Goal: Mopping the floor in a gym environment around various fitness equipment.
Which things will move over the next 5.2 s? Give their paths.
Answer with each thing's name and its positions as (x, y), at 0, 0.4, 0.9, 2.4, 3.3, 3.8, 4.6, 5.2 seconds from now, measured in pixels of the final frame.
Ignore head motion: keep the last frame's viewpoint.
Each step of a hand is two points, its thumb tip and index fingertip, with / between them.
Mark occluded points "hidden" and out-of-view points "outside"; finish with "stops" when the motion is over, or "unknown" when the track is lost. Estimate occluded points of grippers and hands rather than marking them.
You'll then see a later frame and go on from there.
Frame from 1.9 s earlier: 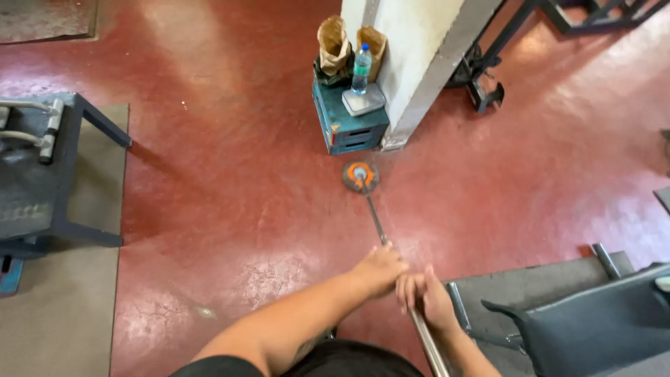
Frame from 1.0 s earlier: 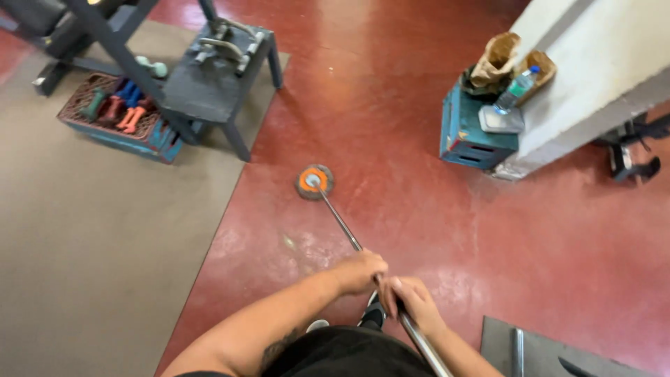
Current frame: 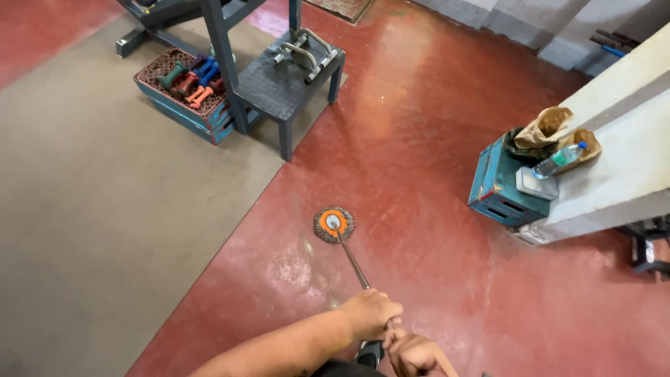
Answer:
spin mop with orange head and metal handle: (357, 270) (346, 245) (296, 268) (371, 276) outside outside (466, 348) (486, 238)
left hand: (396, 327)/(392, 319) (370, 291)/(370, 285) (336, 320)/(335, 315) (391, 332)/(384, 321) outside outside outside (486, 300)/(489, 292)
right hand: (427, 376)/(425, 373) (368, 305)/(376, 325) (349, 363)/(342, 375) (413, 356)/(392, 374) outside outside outside (508, 285)/(496, 307)

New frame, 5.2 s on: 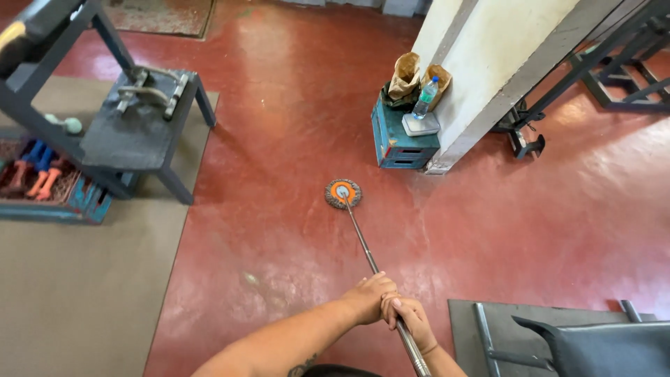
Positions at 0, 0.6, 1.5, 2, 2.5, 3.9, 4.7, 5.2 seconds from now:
spin mop with orange head and metal handle: (368, 252) (373, 141) (369, 46) outside outside outside stops
left hand: (393, 310)/(395, 299) (394, 185)/(392, 180) (383, 89)/(388, 85) (383, 28)/(388, 23) outside outside outside outside
right hand: (395, 299)/(394, 325) (395, 169)/(392, 188) (392, 52)/(384, 67) outside/(385, 7) outside outside outside outside

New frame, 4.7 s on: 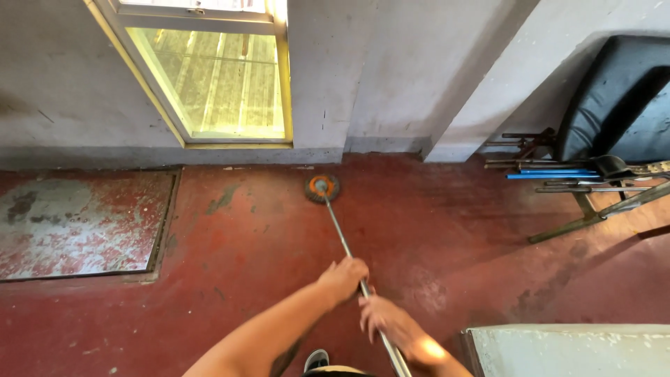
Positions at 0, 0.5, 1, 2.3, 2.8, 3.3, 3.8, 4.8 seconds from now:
spin mop with orange head and metal handle: (345, 247) (350, 248) (366, 300) outside outside outside outside outside
left hand: (367, 287)/(364, 280) (377, 287)/(370, 279) (410, 370)/(396, 359) outside outside outside outside outside
right hand: (377, 314)/(363, 312) (386, 318)/(387, 337) unknown

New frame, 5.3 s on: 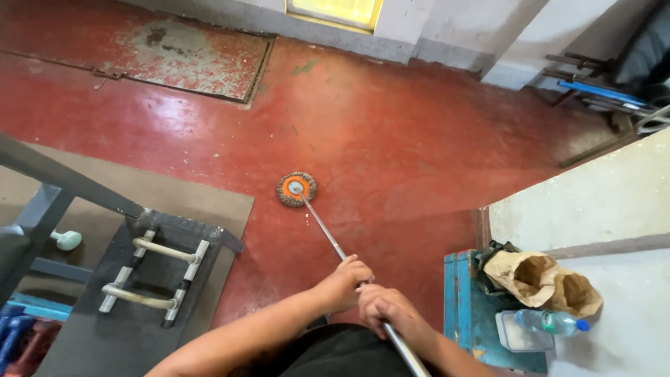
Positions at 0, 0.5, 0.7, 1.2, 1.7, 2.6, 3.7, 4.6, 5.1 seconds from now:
spin mop with orange head and metal handle: (336, 246) (354, 315) (381, 376) (350, 348) (290, 359) outside outside outside outside
left hand: (366, 293)/(368, 286) (381, 360)/(384, 354) outside outside outside outside outside outside outside
right hand: (378, 301)/(384, 329) outside outside outside outside outside outside outside outside

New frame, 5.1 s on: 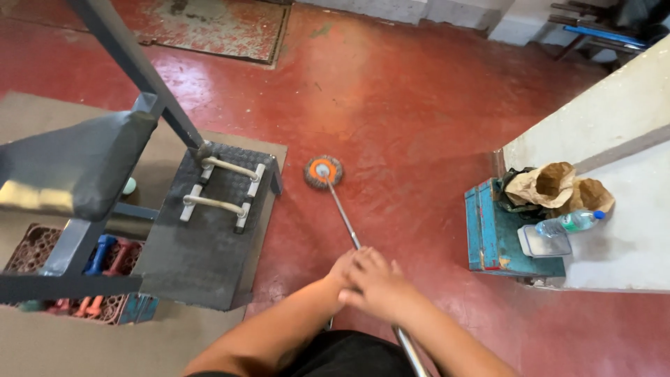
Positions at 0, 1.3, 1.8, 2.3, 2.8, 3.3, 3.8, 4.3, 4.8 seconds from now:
spin mop with orange head and metal handle: (353, 235) (386, 315) (407, 368) (411, 353) outside outside outside outside outside
left hand: (377, 286)/(383, 269) (417, 368)/(428, 348) outside outside outside outside outside outside outside
right hand: (342, 297)/(345, 267) outside outside outside outside outside outside outside outside

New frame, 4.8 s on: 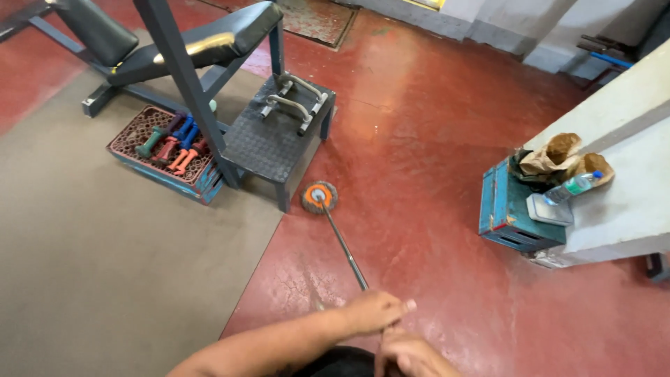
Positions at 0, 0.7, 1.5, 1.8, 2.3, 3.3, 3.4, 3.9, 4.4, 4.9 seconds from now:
spin mop with orange head and metal handle: (351, 259) (359, 303) outside outside outside outside outside (418, 271) (448, 180) (478, 89)
left hand: (410, 302)/(395, 320) (423, 346)/(404, 363) outside outside outside outside outside (476, 317)/(455, 331) (494, 211)/(476, 229) (502, 123)/(496, 130)
right hand: (402, 350)/(384, 365) outside outside outside outside outside outside (488, 353)/(450, 372) (501, 237)/(470, 257) (525, 110)/(503, 128)

